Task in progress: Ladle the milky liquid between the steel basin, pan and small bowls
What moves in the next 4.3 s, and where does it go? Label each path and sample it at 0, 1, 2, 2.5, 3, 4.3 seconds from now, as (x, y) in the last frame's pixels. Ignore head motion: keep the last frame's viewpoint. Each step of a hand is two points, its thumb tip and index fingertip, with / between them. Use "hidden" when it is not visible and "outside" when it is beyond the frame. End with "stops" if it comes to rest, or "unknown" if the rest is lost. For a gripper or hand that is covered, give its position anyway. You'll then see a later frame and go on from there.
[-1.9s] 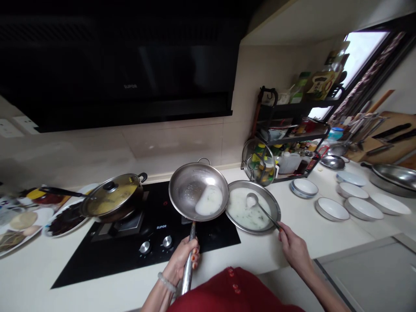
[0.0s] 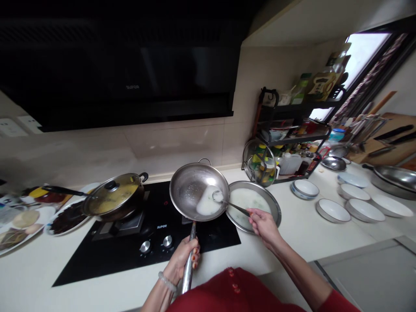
steel ladle: hidden (270, 212) (228, 204) (231, 206) (233, 207) (242, 205)

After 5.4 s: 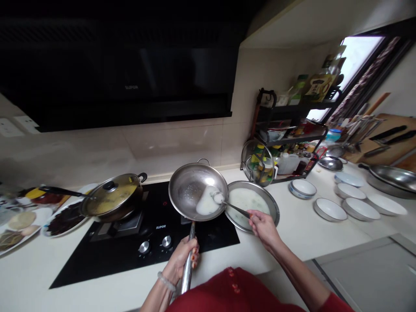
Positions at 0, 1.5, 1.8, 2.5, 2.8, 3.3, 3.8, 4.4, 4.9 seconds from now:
steel ladle: (233, 206) (237, 204) (227, 200) (230, 206) (239, 207) (254, 209) (265, 205) (233, 201) (226, 203)
right hand: (249, 215)/(247, 211) (256, 219)/(249, 214) (240, 214)/(233, 208) (246, 214)/(242, 211) unknown

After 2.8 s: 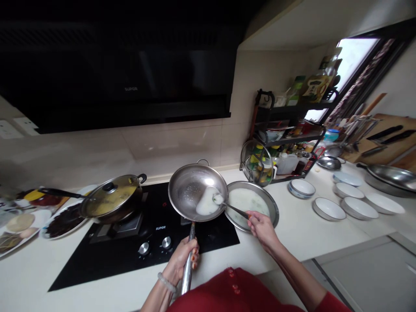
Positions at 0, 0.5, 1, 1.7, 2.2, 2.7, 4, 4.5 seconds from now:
steel ladle: (238, 207) (253, 209) (264, 205) (233, 201) (226, 203) (230, 206) (239, 205) (225, 202)

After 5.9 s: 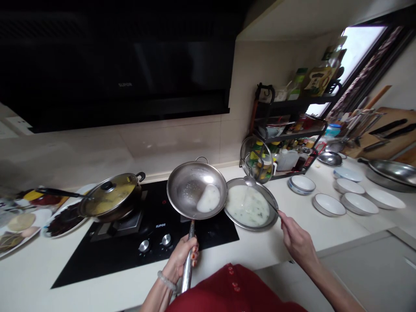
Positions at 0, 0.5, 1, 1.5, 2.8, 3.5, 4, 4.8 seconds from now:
steel ladle: (264, 197) (238, 197) (224, 200) (228, 204) (251, 196) (224, 201) (237, 202) (260, 205)
right hand: (282, 225)/(274, 213) (256, 212)/(249, 205) (235, 205)/(230, 203) (244, 210)/(242, 207) (271, 216)/(265, 209) (237, 206)/(233, 205) unknown

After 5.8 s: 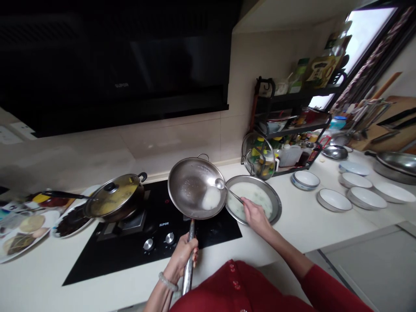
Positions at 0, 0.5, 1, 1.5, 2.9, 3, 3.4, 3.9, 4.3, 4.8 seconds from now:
steel ladle: (231, 193) (225, 198) (230, 200) (238, 199) (204, 190) (198, 190) (220, 200) (215, 202) (226, 196) hidden
right hand: (246, 205)/(238, 199) (239, 203)/(235, 202) (245, 206)/(242, 203) (257, 207)/(254, 202) (223, 203)/(212, 196) (220, 204)/(207, 198) (245, 212)/(228, 208) (238, 213)/(223, 208) (240, 206)/(233, 201) unknown

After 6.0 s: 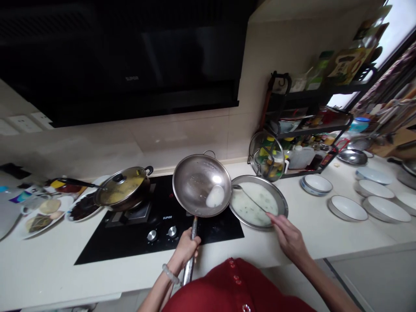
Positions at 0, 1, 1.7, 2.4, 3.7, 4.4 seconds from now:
steel ladle: (252, 200) (231, 195) (248, 199) (268, 203) (234, 203) (252, 201)
right hand: (274, 224)/(264, 214) (244, 208)/(237, 203) unknown

